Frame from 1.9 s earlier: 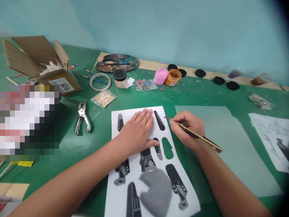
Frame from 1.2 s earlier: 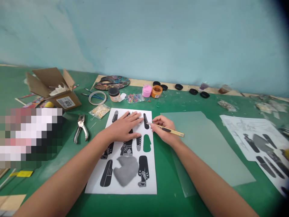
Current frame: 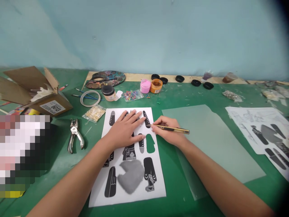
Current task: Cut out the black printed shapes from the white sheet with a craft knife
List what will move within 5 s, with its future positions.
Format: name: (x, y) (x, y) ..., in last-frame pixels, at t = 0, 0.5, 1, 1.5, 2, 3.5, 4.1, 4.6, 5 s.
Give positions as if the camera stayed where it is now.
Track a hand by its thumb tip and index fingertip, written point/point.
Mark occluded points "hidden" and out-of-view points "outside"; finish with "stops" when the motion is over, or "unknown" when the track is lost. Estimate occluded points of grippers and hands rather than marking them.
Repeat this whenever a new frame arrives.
gold and black craft knife: (171, 128) (170, 130) (169, 131) (169, 131) (166, 137) (164, 141) (166, 141) (168, 139) (169, 138)
right hand: (152, 126)/(153, 127) (152, 127)/(153, 128) (152, 127)/(153, 129) (151, 127)/(153, 129) (150, 129)/(152, 132) (151, 131)/(154, 135) (152, 132)/(155, 136) stops

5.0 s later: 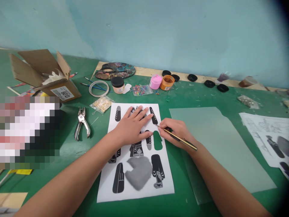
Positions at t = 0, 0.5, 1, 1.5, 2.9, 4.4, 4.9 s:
white sheet with black printed shapes: hidden hidden hidden (135, 147) (123, 138) stops
gold and black craft knife: (177, 137) (178, 136) (179, 135) (180, 135) (179, 136) (174, 139) (174, 142)
right hand: (161, 129)/(163, 133) (161, 129)/(164, 132) (162, 129)/(164, 132) (162, 130)/(164, 132) (157, 130)/(159, 132) (155, 134)/(158, 137) (155, 134)/(158, 138)

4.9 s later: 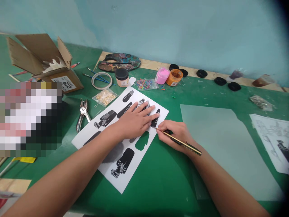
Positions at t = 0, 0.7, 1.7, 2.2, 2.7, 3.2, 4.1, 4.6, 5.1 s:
white sheet with black printed shapes: (124, 131) hidden (123, 129) (124, 127) (126, 127) (131, 134) (138, 133) (116, 121) (132, 115)
gold and black craft knife: (178, 141) (178, 142) (183, 134) (185, 140) (180, 150) (166, 150) (157, 142) (164, 153) (218, 144)
right hand: (159, 131)/(162, 135) (159, 132)/(162, 136) (163, 125)/(164, 125) (162, 128)/(166, 133) (164, 125)/(165, 130) (155, 135)/(158, 131) (155, 137)/(153, 124) (152, 147)/(156, 138) (216, 125)/(223, 129)

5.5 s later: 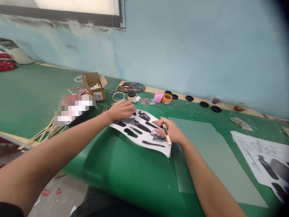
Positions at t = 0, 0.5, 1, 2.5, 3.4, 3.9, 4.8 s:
white sheet with black printed shapes: (141, 129) (143, 131) (142, 136) (143, 127) stops
gold and black craft knife: (166, 133) (152, 145) (150, 147) (150, 133) (147, 135) (147, 135) (151, 136)
left hand: (132, 111)/(135, 113) (132, 129)/(135, 123) (133, 130)/(138, 119) (129, 133)/(140, 121) stops
right hand: (156, 129)/(162, 127) (143, 144)/(146, 133) (141, 145)/(142, 133) (133, 133)/(135, 136) (134, 135)/(132, 136) (135, 136)/(132, 136) (136, 134)/(136, 135)

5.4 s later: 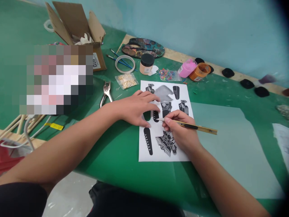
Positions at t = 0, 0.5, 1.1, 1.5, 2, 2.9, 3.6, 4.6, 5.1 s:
gold and black craft knife: (189, 126) (188, 129) (182, 135) (180, 137) (180, 137) (178, 144) (179, 146) (159, 138) (162, 142)
right hand: (164, 119)/(167, 120) (162, 121)/(165, 122) (157, 128)/(158, 129) (156, 130)/(157, 133) (156, 130)/(156, 133) (156, 132)/(157, 137) (158, 133)/(160, 138) (145, 147)/(150, 132) (148, 140)/(151, 136)

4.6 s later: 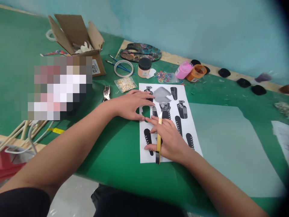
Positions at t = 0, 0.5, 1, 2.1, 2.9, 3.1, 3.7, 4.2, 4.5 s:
white sheet with black printed shapes: (165, 119) (165, 118) (165, 119) (169, 130) (168, 130) (168, 130) (169, 130) (169, 129) hidden
gold and black craft knife: (159, 139) (161, 143) (180, 147) (174, 123) (172, 126) (173, 129) (173, 130) (174, 130) (175, 132)
right hand: (145, 149)/(150, 134) (148, 141)/(151, 138) (160, 132)/(152, 123) (152, 123)/(153, 125) (151, 126)/(151, 127) (151, 127)/(151, 128) (151, 127)/(152, 131) (153, 128)/(154, 131) (154, 128)/(155, 132)

